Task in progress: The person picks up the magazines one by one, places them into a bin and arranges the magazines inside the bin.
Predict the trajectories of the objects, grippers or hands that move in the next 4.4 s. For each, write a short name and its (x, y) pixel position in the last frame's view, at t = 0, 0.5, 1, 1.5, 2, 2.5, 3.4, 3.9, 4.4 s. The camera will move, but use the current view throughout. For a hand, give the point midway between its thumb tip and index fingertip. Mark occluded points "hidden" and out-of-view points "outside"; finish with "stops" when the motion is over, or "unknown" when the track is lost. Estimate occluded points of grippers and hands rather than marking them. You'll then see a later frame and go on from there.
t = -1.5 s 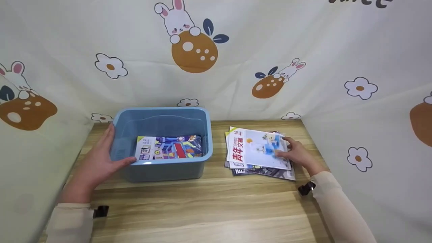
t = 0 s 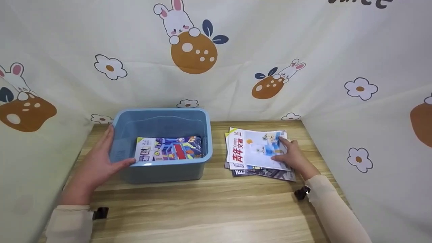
white magazine with red title: (259, 148) (254, 149) (253, 145) (254, 140) (257, 136) (258, 132) (259, 127) (256, 123) (248, 122)
right hand: (272, 149) (269, 147) (269, 142) (271, 139) (274, 135) (276, 131) (278, 124) (275, 120) (269, 119)

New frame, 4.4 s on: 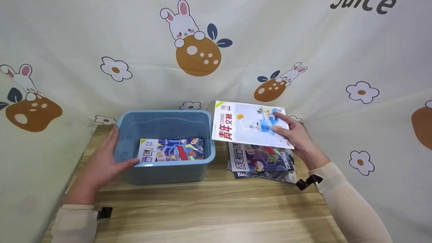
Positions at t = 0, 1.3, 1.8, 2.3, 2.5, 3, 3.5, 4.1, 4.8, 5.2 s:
white magazine with red title: (250, 124) (219, 122) (205, 124) (195, 126) (189, 126) (176, 129) (171, 131) (166, 134) (162, 136) (165, 139)
right hand: (271, 121) (240, 115) (226, 116) (216, 116) (211, 116) (198, 119) (191, 122) (185, 124) (178, 127) (176, 127)

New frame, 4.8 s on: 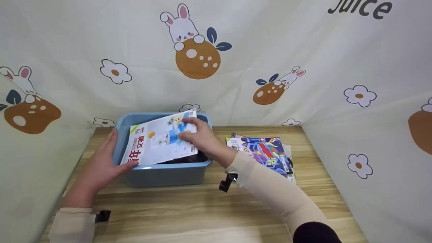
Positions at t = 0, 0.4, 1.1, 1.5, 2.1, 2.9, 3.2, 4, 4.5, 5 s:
white magazine with red title: (161, 139) (164, 141) (169, 155) stops
right hand: (177, 130) (175, 130) (192, 126) (225, 132) (262, 143) (278, 149) (276, 151) (272, 158) stops

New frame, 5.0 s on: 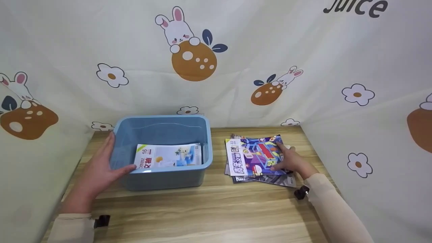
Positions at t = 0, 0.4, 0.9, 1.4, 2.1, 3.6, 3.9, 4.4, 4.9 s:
purple illustrated magazine: (257, 156) (257, 156) (257, 155) (258, 154) (259, 156) (248, 132) (235, 128) (209, 128) (192, 134)
right hand: (271, 157) (271, 156) (272, 156) (277, 153) (277, 154) (269, 135) (257, 131) (232, 127) (213, 129)

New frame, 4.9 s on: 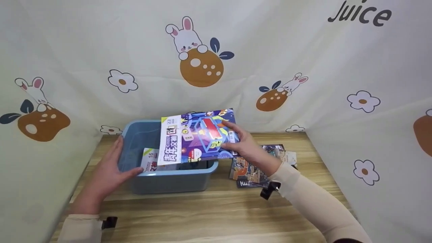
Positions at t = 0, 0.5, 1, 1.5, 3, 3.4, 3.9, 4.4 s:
purple illustrated magazine: (198, 138) (182, 140) (173, 143) (167, 144) (168, 147) (168, 156) (174, 161) (174, 161)
right hand: (219, 134) (202, 136) (192, 137) (185, 139) (178, 143) (177, 145) (193, 141) (250, 156)

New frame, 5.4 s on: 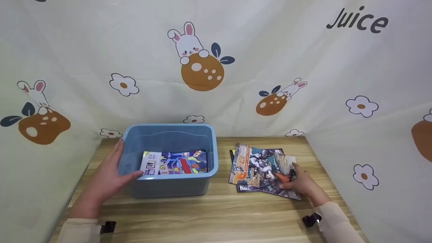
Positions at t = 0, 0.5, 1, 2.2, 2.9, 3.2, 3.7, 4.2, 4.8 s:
orange-titled magazine with robot cover: (265, 170) (267, 169) (267, 168) (265, 159) (268, 156) (267, 153) (269, 152) (267, 148) (265, 145)
right hand: (285, 176) (284, 177) (283, 173) (284, 163) (285, 160) (285, 158) (287, 157) (287, 153) (286, 148)

